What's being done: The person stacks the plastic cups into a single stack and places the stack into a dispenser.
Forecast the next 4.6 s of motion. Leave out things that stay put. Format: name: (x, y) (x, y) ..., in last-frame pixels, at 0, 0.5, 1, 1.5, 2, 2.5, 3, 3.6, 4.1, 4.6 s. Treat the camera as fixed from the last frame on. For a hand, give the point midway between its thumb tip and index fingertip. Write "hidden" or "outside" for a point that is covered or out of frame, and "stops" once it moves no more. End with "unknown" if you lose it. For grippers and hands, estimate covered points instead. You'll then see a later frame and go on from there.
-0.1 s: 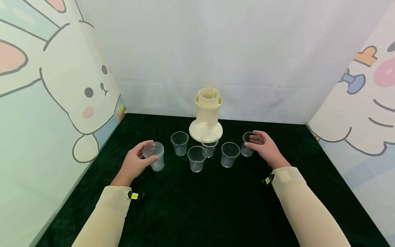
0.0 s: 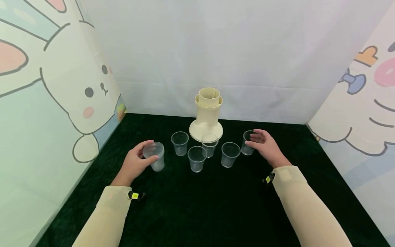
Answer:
clear plastic cup: (250, 142) (250, 131) (240, 123) (221, 123) (197, 125) (177, 131) (159, 135) (151, 139) (153, 144) (154, 149)
right hand: (253, 135) (254, 121) (242, 111) (221, 111) (194, 115) (173, 123) (154, 128) (145, 132) (148, 137) (148, 142)

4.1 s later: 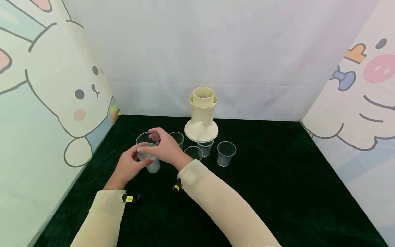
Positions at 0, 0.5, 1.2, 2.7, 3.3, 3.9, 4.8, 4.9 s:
clear plastic cup: (148, 145) (149, 151) (150, 154) stops
right hand: (142, 139) (143, 144) (145, 148) (189, 142) (224, 132) (227, 134) (225, 147) (225, 148)

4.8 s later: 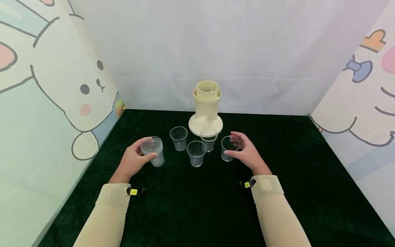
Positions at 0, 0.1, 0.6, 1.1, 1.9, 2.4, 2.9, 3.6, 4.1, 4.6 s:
clear plastic cup: (230, 148) (230, 148) (229, 146) (230, 142) (211, 131) (194, 131) (179, 128) (159, 128) (152, 131) (152, 134)
right hand: (229, 141) (229, 142) (229, 140) (229, 135) (209, 123) (192, 123) (175, 119) (151, 119) (145, 122) (145, 127)

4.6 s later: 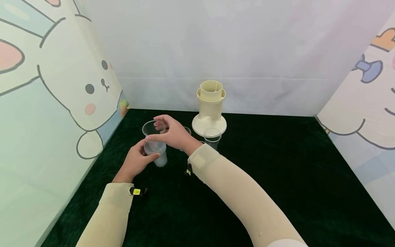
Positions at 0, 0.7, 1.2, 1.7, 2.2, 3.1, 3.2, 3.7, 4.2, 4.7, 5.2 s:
clear plastic cup: (156, 134) (156, 144) (156, 148) stops
right hand: (148, 127) (152, 137) (155, 141) (155, 142) (155, 143) (165, 137) (169, 136) (187, 130) (208, 125) (219, 127) (221, 129)

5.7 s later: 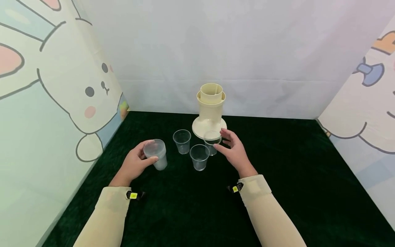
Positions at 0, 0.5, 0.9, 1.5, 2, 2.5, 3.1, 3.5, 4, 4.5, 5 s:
clear plastic cup: (212, 143) (212, 143) (211, 143) (214, 143) (215, 140) (212, 137) (209, 130) (199, 129) (188, 127) (173, 126) (161, 131)
right hand: (218, 136) (216, 138) (214, 138) (216, 137) (218, 134) (216, 131) (212, 122) (203, 121) (190, 118) (174, 117) (161, 122)

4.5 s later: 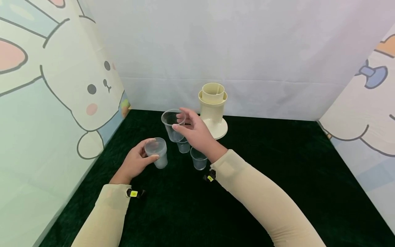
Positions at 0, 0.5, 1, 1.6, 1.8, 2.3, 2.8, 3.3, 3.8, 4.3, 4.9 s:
clear plastic cup: (175, 125) (162, 130) (154, 131) (153, 136) (153, 137) (155, 143) (156, 147) stops
right hand: (175, 115) (162, 121) (153, 122) (152, 128) (153, 129) (154, 136) (155, 140) (157, 143) (160, 143) (168, 142) (195, 139)

